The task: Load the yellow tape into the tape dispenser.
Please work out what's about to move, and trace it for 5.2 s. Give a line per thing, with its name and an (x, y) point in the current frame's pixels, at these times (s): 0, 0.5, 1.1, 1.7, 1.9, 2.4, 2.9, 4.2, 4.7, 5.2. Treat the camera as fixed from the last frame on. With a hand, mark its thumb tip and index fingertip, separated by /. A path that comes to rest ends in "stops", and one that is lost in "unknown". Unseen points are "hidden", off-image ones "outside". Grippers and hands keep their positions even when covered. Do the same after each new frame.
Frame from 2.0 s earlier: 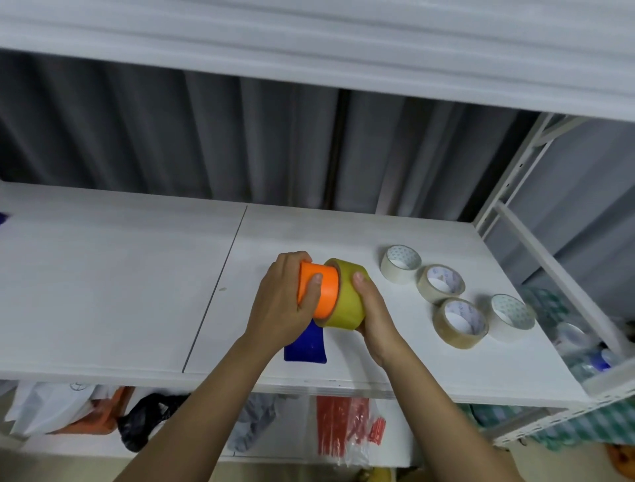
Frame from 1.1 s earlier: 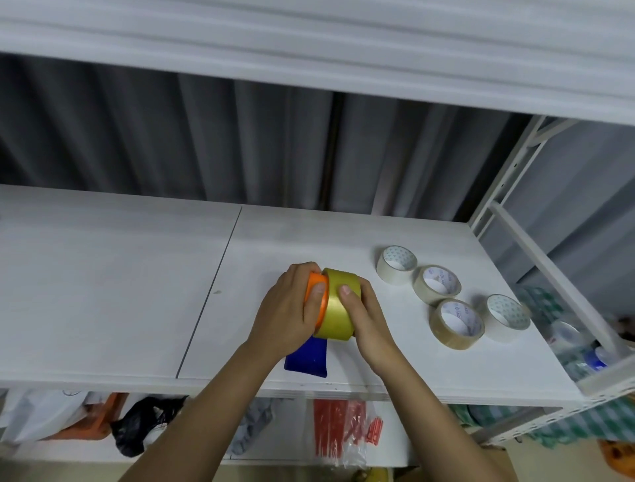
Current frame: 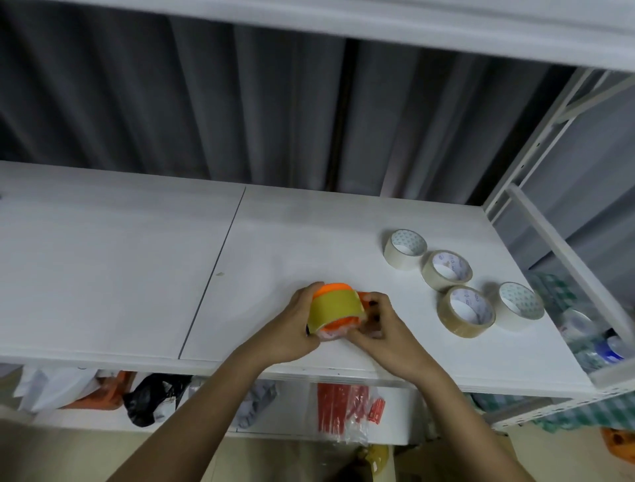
yellow tape roll: (335, 310) (336, 309) (336, 302) (341, 303) (342, 302) (346, 306) (346, 314) stops
left hand: (324, 334)/(323, 280) (332, 330)/(327, 280) (339, 319)/(335, 287) (329, 313)/(339, 278) (330, 310)/(342, 282) (343, 295)/(353, 280) (341, 328)/(354, 289) (355, 333)/(351, 284) (350, 326)/(341, 279) (351, 341)/(346, 284)
right hand: (340, 327)/(357, 299) (349, 317)/(345, 280) (352, 303)/(351, 272) (357, 289)/(355, 271) (347, 307)/(353, 280) (347, 310)/(361, 273) (349, 320)/(350, 287) (360, 308)/(355, 286) (358, 319)/(347, 291) (360, 317)/(346, 293)

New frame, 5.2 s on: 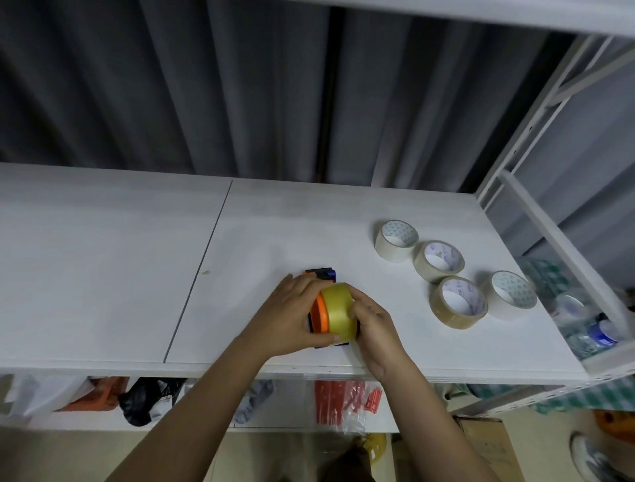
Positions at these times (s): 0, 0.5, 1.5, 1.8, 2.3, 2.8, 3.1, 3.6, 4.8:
yellow tape roll: (338, 312) (339, 313) (333, 313) (334, 312) (333, 312) (325, 314) (310, 310) (307, 303) (305, 304)
left hand: (340, 338)/(334, 279) (342, 335)/(330, 274) (334, 332)/(331, 275) (336, 328)/(331, 273) (335, 327)/(331, 274) (323, 325)/(326, 279) (303, 314)/(311, 281) (320, 314)/(312, 276) (315, 321)/(309, 280)
right hand: (350, 313)/(335, 288) (349, 311)/(335, 288) (345, 305)/(336, 290) (344, 291)/(336, 288) (344, 282)/(336, 284) (347, 285)/(334, 285) (329, 290)/(326, 292) (328, 292)/(323, 296) (325, 284)/(322, 292)

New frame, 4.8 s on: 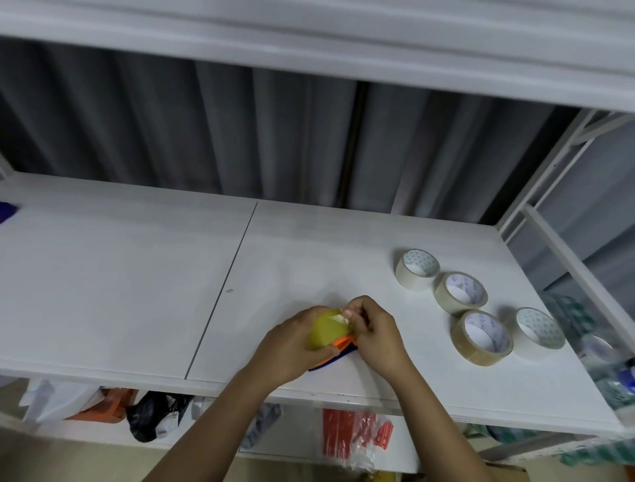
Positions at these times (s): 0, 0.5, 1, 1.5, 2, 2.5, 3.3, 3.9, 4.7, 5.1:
yellow tape roll: (327, 329) (327, 330) (325, 332) (327, 329) (332, 328) (329, 332) (341, 323) (316, 316) (307, 307) (308, 301)
orange and blue tape dispenser: (339, 345) (339, 346) (334, 349) (336, 347) (340, 346) (346, 338) (361, 318) (342, 312) (333, 291) (334, 288)
left hand: (338, 348)/(332, 305) (337, 347)/(332, 306) (341, 346)/(335, 308) (340, 346)/(335, 306) (342, 347)/(334, 312) (337, 349)/(329, 316) (359, 337)/(336, 310) (335, 322)/(314, 309) (305, 301)/(304, 299) (317, 290)/(307, 295)
right hand: (348, 310)/(345, 318) (347, 310)/(339, 323) (335, 312)/(332, 313) (342, 307)/(339, 313) (363, 309)/(356, 311) (376, 310)/(368, 311) (390, 298)/(383, 302) (373, 282)/(368, 297) (371, 268)/(367, 287) (380, 266)/(372, 282)

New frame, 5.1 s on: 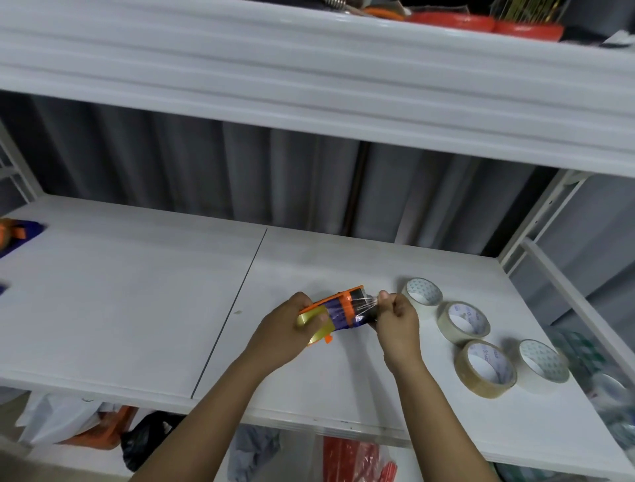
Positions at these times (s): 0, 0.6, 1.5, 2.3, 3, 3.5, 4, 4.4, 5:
yellow tape roll: (315, 324) (313, 331) (310, 329) (309, 326) (309, 322) (308, 319) (302, 313) (305, 316) (306, 322)
left hand: (324, 313)/(314, 317) (319, 307)/(300, 318) (317, 301)/(295, 320) (316, 297)/(294, 317) (326, 312)/(300, 310) (331, 313)/(301, 310) (326, 309)/(295, 304) (329, 315)/(295, 309) (315, 316)/(302, 312)
right hand: (384, 292)/(376, 307) (378, 292)/(372, 306) (377, 299)/(374, 314) (374, 289)/(368, 304) (376, 285)/(367, 301) (372, 279)/(365, 300) (366, 271)/(359, 290) (374, 284)/(364, 292) (389, 289)/(379, 295)

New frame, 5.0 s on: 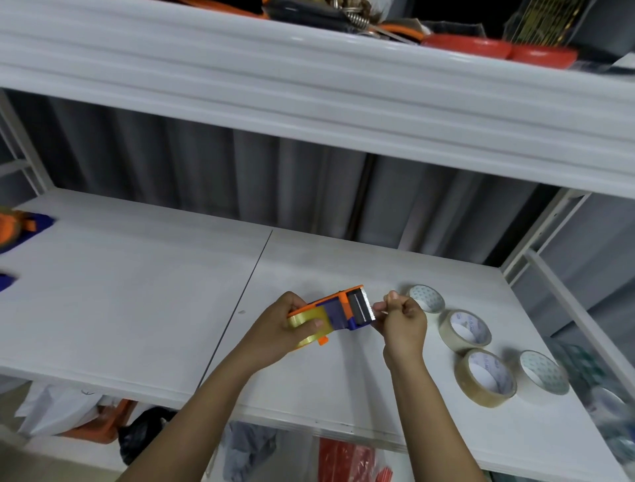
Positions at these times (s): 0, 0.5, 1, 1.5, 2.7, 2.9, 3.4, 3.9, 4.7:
yellow tape roll: (311, 325) (316, 333) (319, 345) (319, 346) (320, 344) (319, 343) (319, 349) (313, 345) (210, 345)
orange and blue tape dispenser: (338, 312) (330, 325) (331, 331) (332, 333) (332, 329) (332, 330) (329, 329) (324, 326) (219, 306)
left hand: (320, 319)/(307, 315) (344, 350)/(336, 299) (345, 341)/(332, 302) (347, 342)/(333, 302) (348, 339)/(334, 300) (346, 339)/(333, 300) (344, 338)/(329, 300) (341, 331)/(322, 297) (189, 277)/(183, 269)
right hand: (393, 296)/(383, 301) (365, 298)/(356, 310) (367, 322)/(363, 320) (349, 310)/(343, 310) (346, 310)/(339, 306) (349, 307)/(339, 308) (360, 324)/(347, 317) (347, 334)/(336, 325) (191, 383)/(226, 284)

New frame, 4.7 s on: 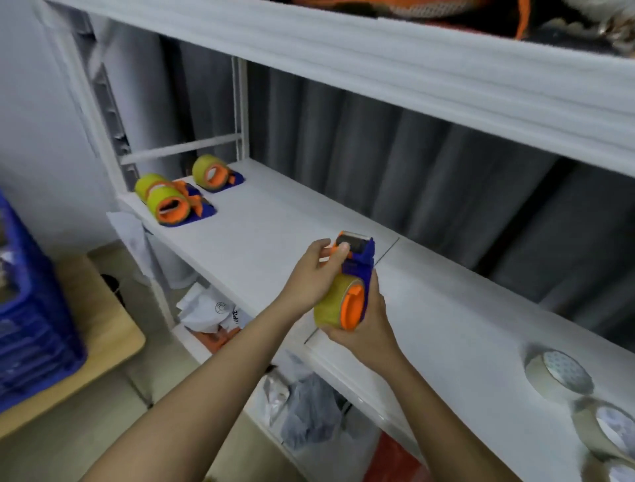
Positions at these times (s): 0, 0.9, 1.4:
yellow tape roll: (338, 303) (214, 188) (216, 182)
orange and blue tape dispenser: (355, 275) (222, 192) (222, 185)
left hand: (346, 242)/(337, 237) (162, 185)/(169, 185) (181, 175)/(189, 173)
right hand: (317, 325)/(363, 261) (205, 173)/(214, 190) (214, 166)/(233, 191)

